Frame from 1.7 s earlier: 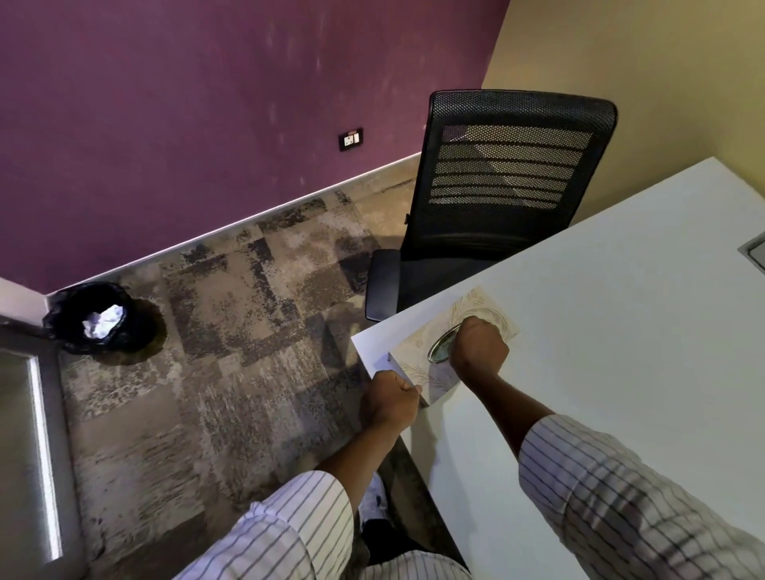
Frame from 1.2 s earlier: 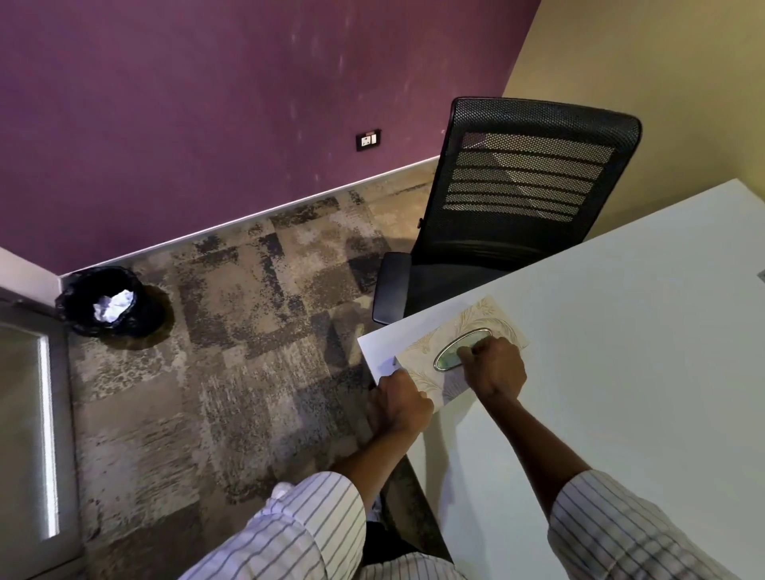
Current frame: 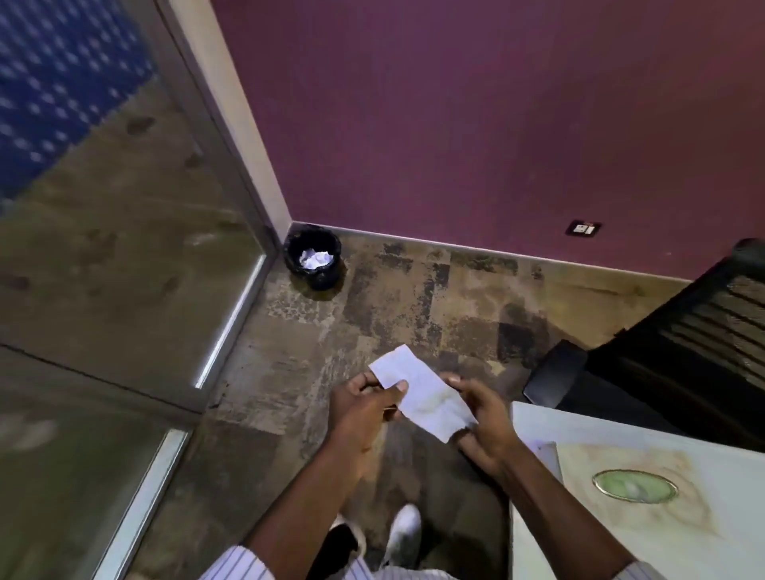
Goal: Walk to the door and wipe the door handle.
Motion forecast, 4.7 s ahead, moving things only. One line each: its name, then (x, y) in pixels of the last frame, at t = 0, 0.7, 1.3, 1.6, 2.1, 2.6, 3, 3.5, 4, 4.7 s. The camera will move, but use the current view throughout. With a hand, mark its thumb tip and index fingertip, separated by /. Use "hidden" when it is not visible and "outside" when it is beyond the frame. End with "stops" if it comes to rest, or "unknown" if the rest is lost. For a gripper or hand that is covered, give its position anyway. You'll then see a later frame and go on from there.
white tissue: (422, 392) (211, 359) (91, 342) (57, 290) outside outside outside outside outside outside
left hand: (404, 389)/(401, 384) (204, 375)/(201, 377) (93, 342)/(98, 338) (50, 299)/(48, 299) outside outside outside outside outside outside
right hand: (445, 380)/(426, 383) (214, 355)/(205, 346) (112, 319)/(64, 323) (57, 271)/(47, 258) outside outside outside outside outside outside

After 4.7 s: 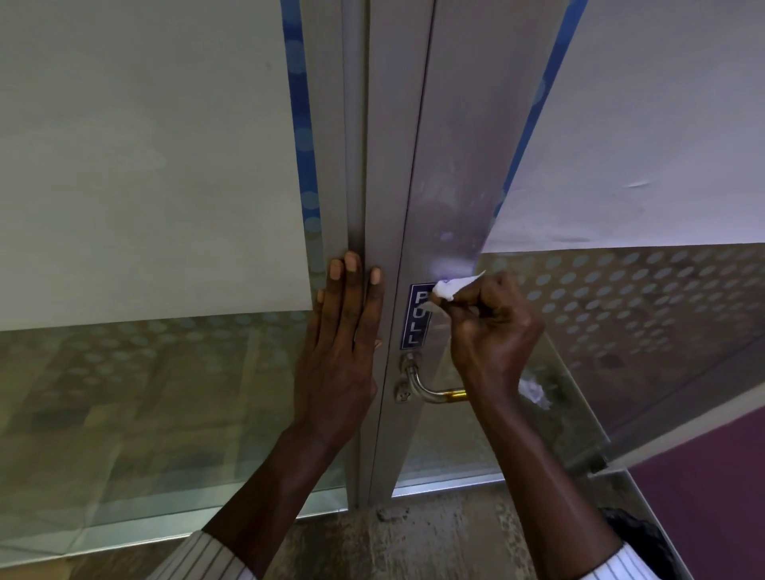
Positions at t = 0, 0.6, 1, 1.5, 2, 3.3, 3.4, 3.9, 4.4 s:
white tissue: (453, 286) (434, 331) (449, 294) (455, 291) (452, 290) (434, 336) (444, 318) (466, 279) (454, 289)
right hand: (439, 298)/(452, 300) (425, 335)/(436, 341) (436, 309)/(449, 304) (444, 307)/(453, 303) (439, 299)/(453, 298) (440, 349)/(433, 340) (447, 336)/(440, 321) (464, 292)/(467, 283) (456, 308)/(456, 297)

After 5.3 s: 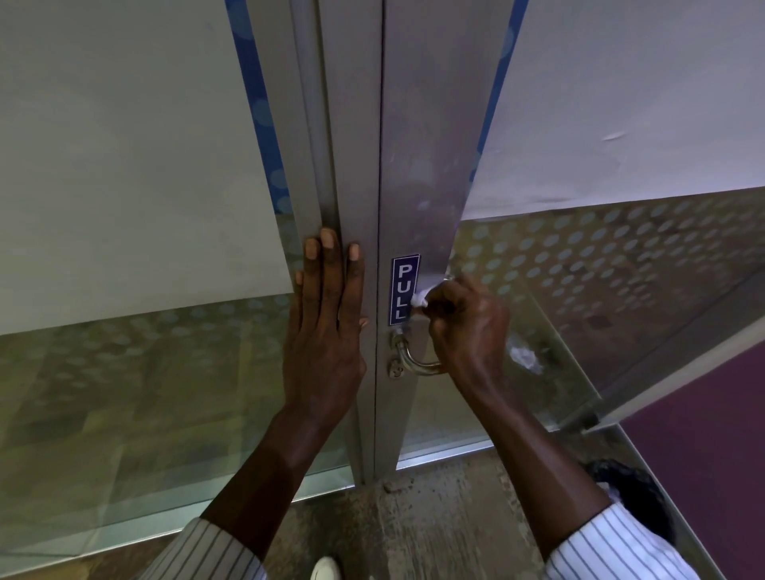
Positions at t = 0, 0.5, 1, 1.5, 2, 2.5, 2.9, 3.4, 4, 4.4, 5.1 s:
white tissue: (421, 300) (420, 311) (420, 305) (439, 329) (461, 404) (462, 435) (460, 435) (509, 355) (475, 343) (455, 357) (459, 352)
left hand: (351, 311)/(338, 247) (353, 310)/(340, 246) (353, 311)/(340, 247) (392, 340)/(368, 288) (452, 410)/(447, 402) (432, 420)/(439, 416) (445, 436)/(438, 416) (409, 372)/(400, 343) (372, 342)/(339, 276) stops
right hand: (430, 307)/(427, 302) (427, 316)/(426, 315) (425, 309)/(426, 307) (445, 332)/(446, 314) (470, 402)/(469, 381) (494, 432)/(485, 428) (473, 434)/(486, 424) (515, 357)/(517, 354) (506, 366)/(472, 338) (467, 375)/(461, 354) (482, 367)/(465, 344)

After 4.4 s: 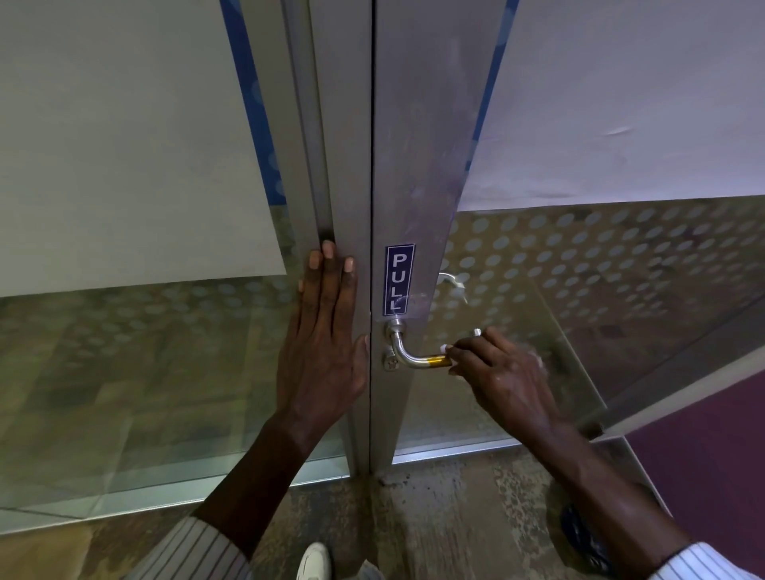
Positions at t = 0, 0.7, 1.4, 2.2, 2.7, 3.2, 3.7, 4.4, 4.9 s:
white tissue: (448, 352) (452, 347) hidden hidden hidden (467, 340) (462, 346) (464, 345) (447, 339)
right hand: (459, 371)/(454, 349) (475, 364)/(459, 339) (424, 380)/(424, 356) (447, 366)/(443, 348) (457, 372)/(443, 345) (477, 353)/(475, 328) (469, 353)/(460, 340) (466, 354)/(462, 345) (460, 372)/(457, 337)

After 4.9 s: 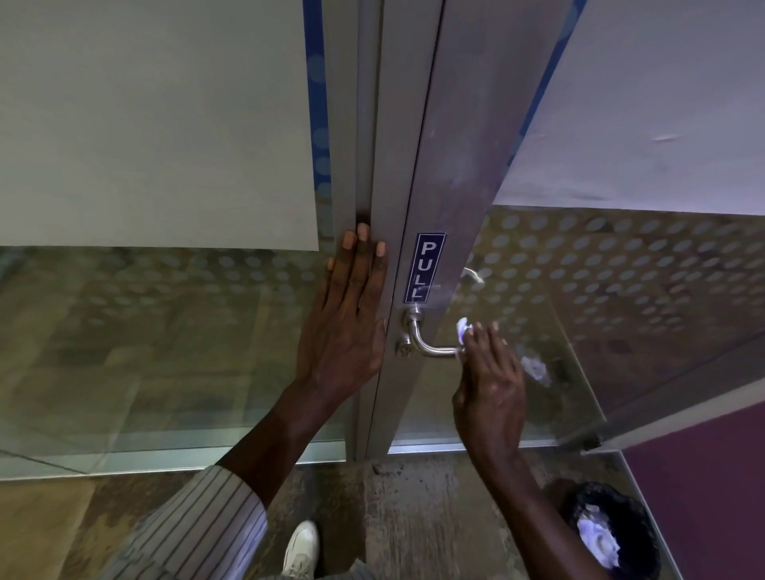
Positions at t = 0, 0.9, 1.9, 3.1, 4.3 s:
white tissue: (464, 331) (481, 334) (413, 349) (417, 329) (465, 342)
right hand: (474, 365)/(473, 331) (500, 360)/(490, 328) (410, 370)/(402, 352) (426, 354)/(427, 325) (464, 360)/(455, 342)

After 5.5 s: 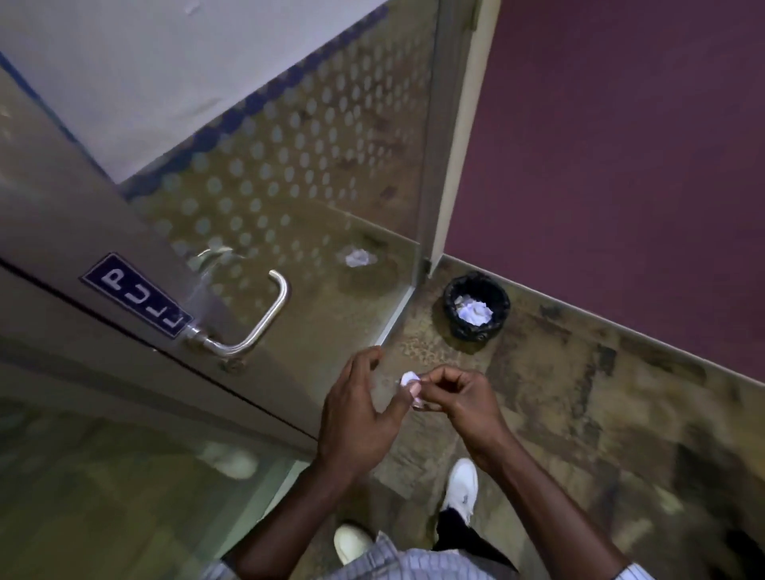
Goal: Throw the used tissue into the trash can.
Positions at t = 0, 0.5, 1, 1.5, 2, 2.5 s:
white tissue: (411, 386) (524, 380) (542, 326) (532, 290) (526, 274) (520, 264)
left hand: (413, 379)/(386, 353) (518, 379)/(507, 371) (538, 335)/(531, 323) (523, 287)/(515, 283) (490, 275)/(485, 275) (483, 284)/(476, 287)
right hand: (411, 385)/(417, 394) (520, 378)/(524, 373) (555, 322)/(554, 318) (525, 295)/(534, 290) (524, 274)/(529, 276) (520, 263)/(521, 262)

